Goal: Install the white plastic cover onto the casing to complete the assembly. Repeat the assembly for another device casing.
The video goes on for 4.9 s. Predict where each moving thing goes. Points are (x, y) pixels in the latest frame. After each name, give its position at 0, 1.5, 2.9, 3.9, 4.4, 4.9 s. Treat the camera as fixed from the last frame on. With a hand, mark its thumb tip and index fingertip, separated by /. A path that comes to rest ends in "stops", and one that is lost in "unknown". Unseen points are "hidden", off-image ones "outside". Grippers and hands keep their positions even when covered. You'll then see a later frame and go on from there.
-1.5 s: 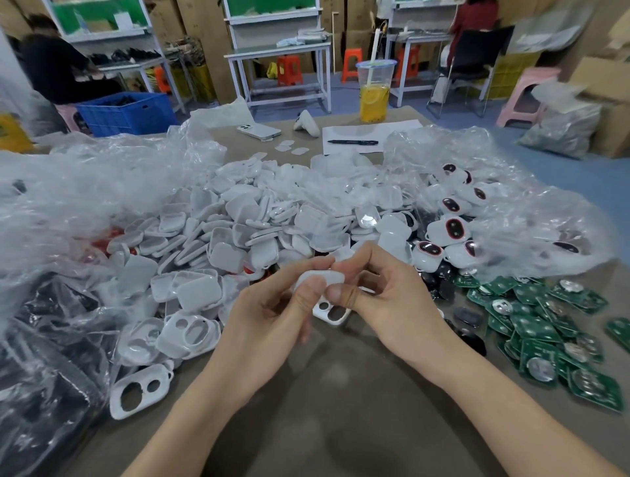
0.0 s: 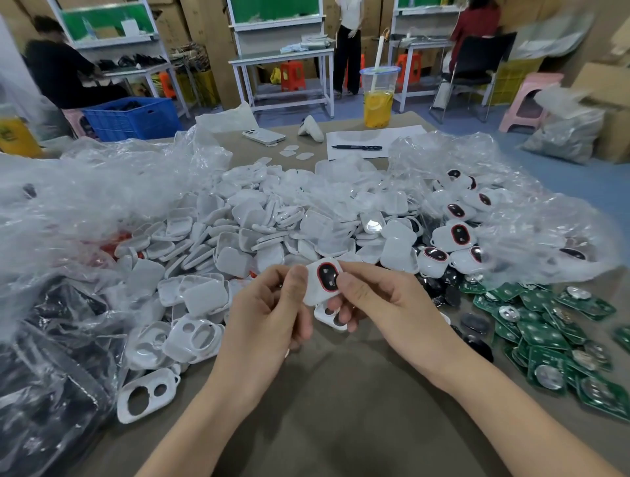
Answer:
white casing with two holes: hidden hidden hidden hidden (274, 245) (311, 252)
left hand: (300, 265)/(314, 292) (329, 296)/(335, 283) (310, 302)/(317, 290) (256, 276)/(259, 255) (259, 248)/(264, 229) (296, 268)/(301, 252)
right hand: (341, 275)/(318, 277) (342, 271)/(322, 273) (402, 289)/(381, 277) (348, 264)/(343, 246) (353, 256)/(346, 253) (335, 255)/(328, 236)

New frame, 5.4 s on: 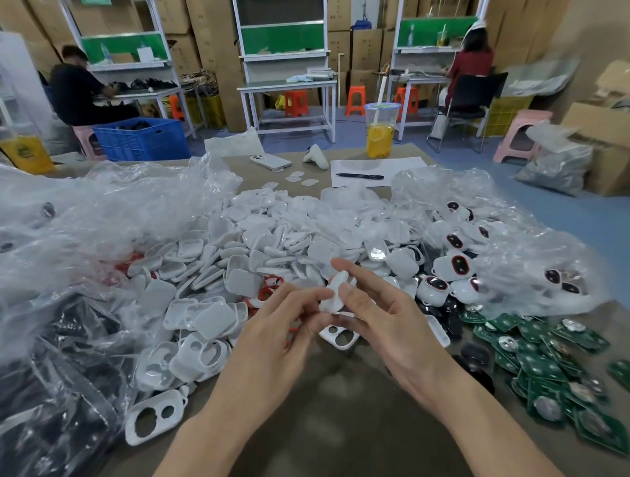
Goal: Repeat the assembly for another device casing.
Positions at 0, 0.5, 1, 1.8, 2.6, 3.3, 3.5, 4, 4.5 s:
white casing with two holes: (338, 291) (349, 289) (366, 283) (347, 308) (354, 308) (349, 312) (350, 313) (352, 317) (352, 325)
red oval plastic ring: (290, 332) (291, 331) (292, 330) (318, 314) (320, 306) (319, 307) (319, 307) (318, 312) (320, 312)
white plastic cover: (329, 300) (321, 292) (311, 302) stops
left hand: (328, 308)/(333, 292) (326, 314)/(334, 286) (301, 339)/(299, 330) (313, 312)/(319, 312) (320, 319)/(321, 295) (320, 316)/(318, 303) (319, 316)/(315, 302) (316, 321)/(309, 316) (319, 319)/(326, 304)
right hand: (339, 284)/(330, 259) (337, 290)/(341, 253) (366, 278)/(356, 252) (323, 307)/(321, 301) (331, 303)/(326, 290) (324, 307)/(322, 296) (323, 308)/(321, 299) (323, 312)/(319, 310) (328, 316)/(324, 312)

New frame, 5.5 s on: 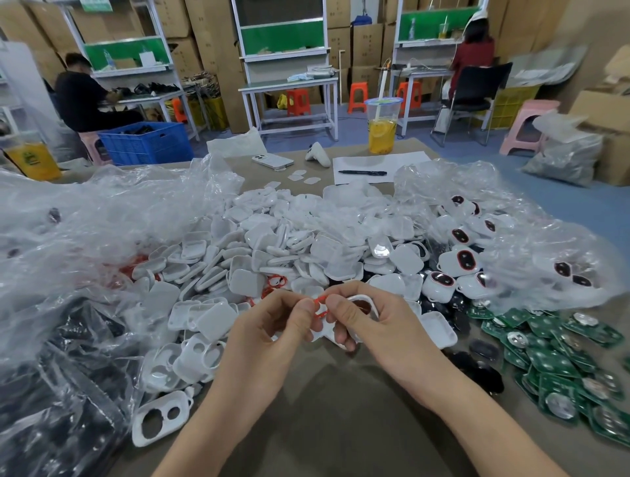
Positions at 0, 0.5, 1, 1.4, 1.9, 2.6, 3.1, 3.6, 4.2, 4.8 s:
white casing with two holes: (361, 315) (359, 317) (364, 317) (358, 319) (353, 325) (355, 311) (329, 305) (323, 304) (324, 306) (330, 313)
red oval plastic ring: (321, 306) (318, 306) (324, 312) (316, 307) (327, 306) (300, 287) (317, 299) (319, 301) (321, 303) (324, 306)
left hand: (308, 301)/(318, 319) (303, 299)/(315, 321) (322, 317)/(332, 314) (307, 301)/(314, 308) (333, 321)/(324, 319) (305, 298)/(305, 296) (319, 309)/(330, 282) (323, 310)/(328, 294) (320, 313)/(329, 294) (325, 315)/(329, 295)
right hand: (328, 298)/(317, 301) (325, 301)/(319, 303) (326, 290)/(326, 321) (324, 299)/(317, 318) (330, 305)/(325, 323) (340, 288)/(320, 276) (333, 306)/(321, 275) (330, 306)/(320, 275) (331, 303)/(319, 279) (332, 305)/(316, 283)

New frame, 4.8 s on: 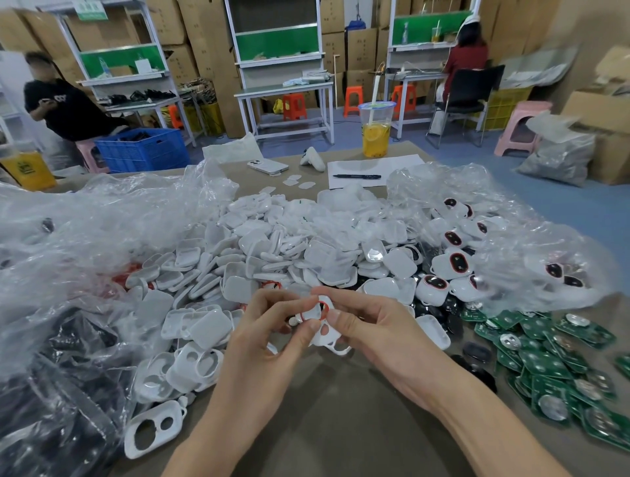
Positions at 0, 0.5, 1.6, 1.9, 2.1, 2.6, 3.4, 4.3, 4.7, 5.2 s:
white casing with two holes: (323, 320) (324, 323) (316, 325) (316, 326) (316, 325) (314, 323) (314, 318) (378, 278) (375, 279) (365, 283)
red oval plastic ring: (317, 312) (318, 315) (314, 317) (314, 317) (314, 317) (313, 316) (316, 312) (377, 271) (376, 272) (364, 277)
left hand: (318, 322)/(321, 301) (321, 324)/(322, 307) (313, 316)/(314, 302) (308, 317)/(313, 306) (305, 319)/(313, 308) (303, 318)/(318, 305) (317, 303)/(319, 304) (286, 329)/(294, 322) (289, 329)/(295, 316) (295, 325)/(293, 323)
right hand: (325, 311)/(309, 289) (325, 310)/(310, 292) (317, 311)/(298, 291) (318, 315)/(301, 294) (319, 315)/(302, 295) (314, 324)/(295, 297) (311, 316)/(305, 294) (372, 273)/(376, 245) (368, 277)/(372, 247) (360, 286)/(358, 254)

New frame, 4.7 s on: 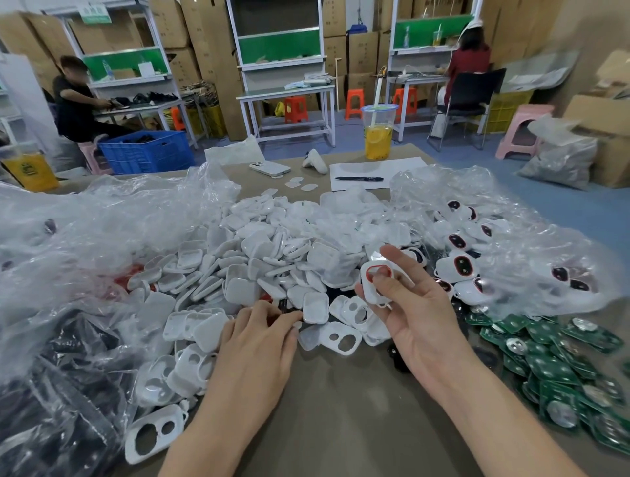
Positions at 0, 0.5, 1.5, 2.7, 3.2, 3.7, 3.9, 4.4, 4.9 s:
white casing with two holes: (379, 282) (369, 286) (354, 293) (392, 295) (383, 294) (366, 308) (360, 318) (353, 329) (359, 330)
red oval plastic ring: (380, 274) (368, 280) (353, 286) hidden (383, 287) hidden hidden hidden hidden
black oval button insert: hidden hidden hidden hidden hidden (302, 306) (309, 300) (324, 303) (327, 299)
left hand: (292, 332)/(297, 319) (297, 328)/(295, 326) (309, 307)/(313, 310) (298, 322)/(301, 314) (288, 315)/(280, 303) (294, 301)/(314, 294) (305, 310)/(311, 287) (315, 308)/(324, 295) (331, 321)/(329, 288)
right hand: (372, 280)/(376, 249) (364, 288)/(362, 257) (356, 283)/(346, 266) (376, 286)/(382, 265) (372, 284)/(355, 272) (354, 299)/(340, 283) (344, 303)/(331, 297) (333, 304)/(322, 309) (337, 300)/(330, 317)

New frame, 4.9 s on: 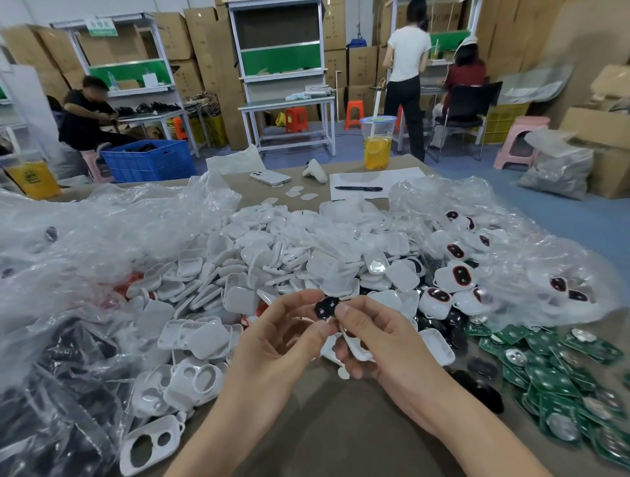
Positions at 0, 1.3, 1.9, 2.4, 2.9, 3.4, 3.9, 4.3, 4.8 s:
white casing with two holes: (358, 339) (336, 323) (323, 327) (324, 328) (330, 324) (373, 299) (394, 298) (395, 297) (379, 295)
red oval plastic ring: hidden (335, 316) hidden hidden hidden (374, 290) (393, 290) (393, 289) (384, 286)
black oval button insert: (327, 308) (315, 316) (318, 321) (320, 321) (324, 320) (374, 291) (393, 291) (393, 290) (384, 287)
small round white button: (344, 373) (344, 373) (344, 373) (344, 373) (344, 373) (344, 373) (344, 373) (344, 373) (336, 349)
left hand: (330, 331)/(328, 298) (326, 326)/(315, 308) (325, 332)/(321, 320) (322, 328)/(321, 319) (317, 325)/(341, 315) (295, 308)/(309, 291) (283, 332)/(286, 314) (341, 364)/(344, 357) (349, 377)/(348, 377)
right hand: (337, 309)/(329, 327) (324, 331)/(317, 300) (328, 335)/(303, 302) (326, 335)/(303, 304) (329, 322)/(311, 301) (367, 288)/(364, 278) (388, 286)/(382, 283) (386, 284)/(382, 281) (379, 285)/(381, 280)

